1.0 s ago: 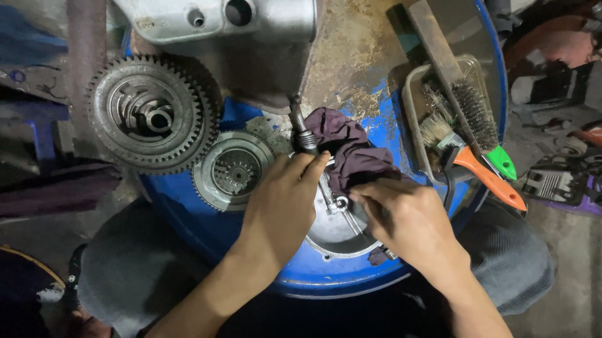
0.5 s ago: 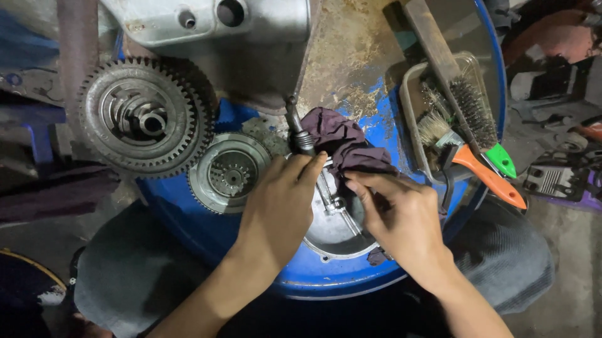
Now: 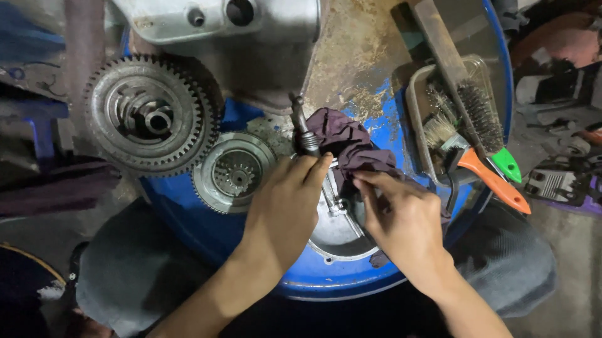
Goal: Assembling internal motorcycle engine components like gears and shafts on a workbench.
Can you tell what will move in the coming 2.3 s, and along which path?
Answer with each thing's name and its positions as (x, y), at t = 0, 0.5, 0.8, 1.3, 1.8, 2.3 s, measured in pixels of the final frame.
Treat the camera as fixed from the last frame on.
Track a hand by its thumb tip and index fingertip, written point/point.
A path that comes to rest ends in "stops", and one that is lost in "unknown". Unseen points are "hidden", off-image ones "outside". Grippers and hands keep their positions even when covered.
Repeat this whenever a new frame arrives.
right hand: (355, 183)/(353, 178) (343, 180)/(337, 179) (337, 190)/(325, 192) (343, 188)/(330, 186) (337, 185)/(331, 183) (347, 197)/(337, 187)

